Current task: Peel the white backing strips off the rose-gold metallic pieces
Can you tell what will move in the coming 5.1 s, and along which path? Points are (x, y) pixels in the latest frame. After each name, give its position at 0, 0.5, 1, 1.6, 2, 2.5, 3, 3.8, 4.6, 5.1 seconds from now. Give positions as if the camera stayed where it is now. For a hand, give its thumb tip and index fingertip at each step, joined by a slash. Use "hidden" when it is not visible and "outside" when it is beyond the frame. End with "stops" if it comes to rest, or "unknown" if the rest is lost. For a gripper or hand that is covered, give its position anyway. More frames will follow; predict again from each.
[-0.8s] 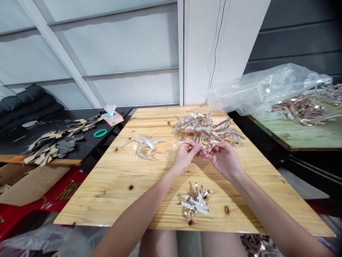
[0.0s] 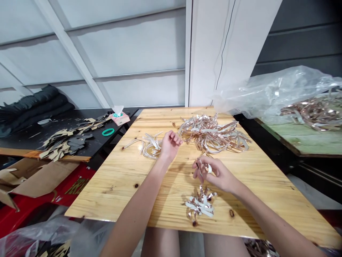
curled shiny backing ribbon: (205, 168) (205, 188) (203, 200) hidden hidden hidden hidden hidden hidden hidden
left hand: (172, 130)/(172, 137) (190, 141)/(186, 147) (194, 148)/(190, 150) (194, 148)/(192, 151) (201, 154)/(200, 156) (201, 153)/(199, 156) (200, 152)/(198, 155) (201, 151)/(200, 155) (205, 157)/(205, 160) (198, 149)/(196, 152)
right hand: (200, 175)/(196, 172) (196, 206)/(195, 202) (194, 197)/(185, 178) (205, 157)/(209, 162) (204, 157)/(215, 163) (205, 158)/(216, 164) (207, 157)/(209, 158) (209, 157)/(205, 155) (210, 162)/(211, 165) (213, 159)/(213, 160)

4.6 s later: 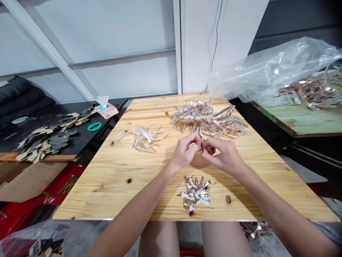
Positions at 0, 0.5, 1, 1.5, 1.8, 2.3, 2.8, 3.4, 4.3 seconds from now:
left hand: (199, 146)/(200, 149) (192, 139)/(189, 142) (189, 139)/(187, 138) (193, 144)/(189, 139) (194, 146)/(190, 140) (194, 146)/(190, 140) (194, 140)/(192, 141) (202, 146)/(211, 127) (194, 151)/(212, 134)
right hand: (205, 151)/(206, 154) (208, 147)/(208, 149) (205, 143)/(206, 146) (203, 146)/(204, 147) (200, 150)/(205, 148) (201, 150)/(204, 148) (204, 145)/(205, 147) (215, 134)/(214, 130) (212, 135)/(213, 140)

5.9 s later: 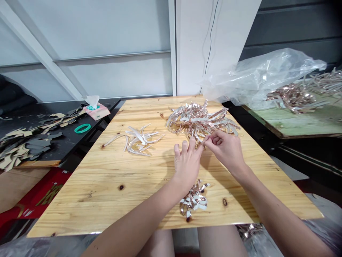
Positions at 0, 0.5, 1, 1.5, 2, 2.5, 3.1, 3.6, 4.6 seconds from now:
white and rose-gold strip: hidden hidden hidden hidden hidden hidden hidden (191, 128) (191, 140)
left hand: (194, 153)/(205, 139) (194, 152)/(204, 133) (191, 151)/(204, 133) (196, 153)/(205, 134) (198, 154)/(205, 133) (197, 153)/(205, 133) (200, 151)/(206, 134) (185, 132)/(181, 142) (188, 134)/(186, 144)
right hand: (207, 139)/(210, 143) (208, 136)/(207, 137) (206, 135)/(206, 138) (207, 134)/(208, 138) (207, 135)/(207, 137) (208, 134)/(208, 138) (208, 134)/(208, 136) (202, 138)/(202, 140) (193, 148)/(197, 138)

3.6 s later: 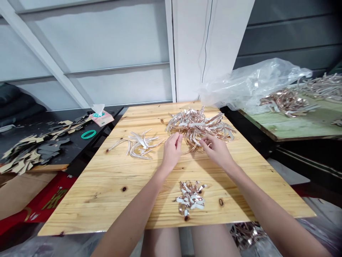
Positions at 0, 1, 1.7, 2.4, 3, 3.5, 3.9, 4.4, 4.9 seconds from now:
white and rose-gold strip: (188, 133) (189, 144) (194, 136) (179, 138) stops
left hand: (183, 136)/(179, 146) (186, 138)/(184, 147) (179, 138)/(181, 148) (188, 139)/(183, 138) (193, 141)/(190, 135) (192, 142)/(191, 136) (193, 142)/(191, 138) (194, 143)/(192, 138) (191, 140)/(188, 136)
right hand: (199, 141)/(199, 143) (190, 151)/(194, 142) (201, 138)/(202, 143) (190, 144)/(191, 154) (194, 146)/(193, 153) (195, 146)/(196, 153) (197, 142)/(195, 149) (197, 141)/(199, 151) (193, 142)/(192, 149)

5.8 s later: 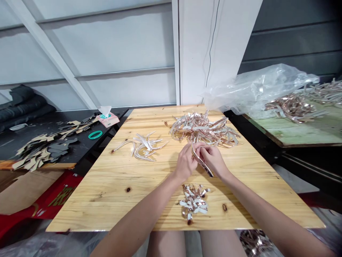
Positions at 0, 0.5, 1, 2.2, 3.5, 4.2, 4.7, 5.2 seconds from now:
white and rose-gold strip: (195, 152) (186, 144) (186, 140) (200, 147) (209, 150) (214, 146) (196, 140) (194, 150)
left hand: (199, 150)/(204, 144) (194, 145)/(194, 139) (197, 146)/(194, 149) (189, 141)/(193, 151) (201, 146)/(204, 152) (198, 144)/(199, 151) (184, 137)/(185, 142) (199, 147)/(197, 150)
right hand: (199, 149)/(200, 158) (197, 147)/(199, 155) (201, 148)/(198, 155) (216, 147)/(217, 154) (233, 141)/(237, 151) (244, 135)/(249, 147) (218, 134)/(214, 141) (203, 146)/(203, 154)

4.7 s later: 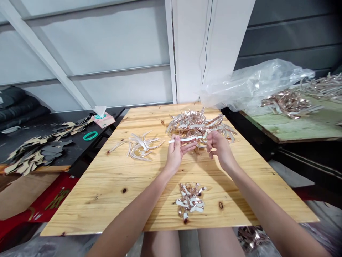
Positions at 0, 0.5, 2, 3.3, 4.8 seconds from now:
white and rose-gold strip: (191, 138) (190, 149) (191, 151) (196, 153) (202, 149)
left hand: (180, 136)/(181, 141) (194, 146)/(193, 149) (199, 148)/(203, 155) (201, 151)/(211, 162) (197, 149)/(199, 158)
right hand: (213, 132)/(210, 139) (199, 144)/(199, 153) (204, 143)/(209, 152) (214, 138)/(219, 148) (230, 129)/(234, 137)

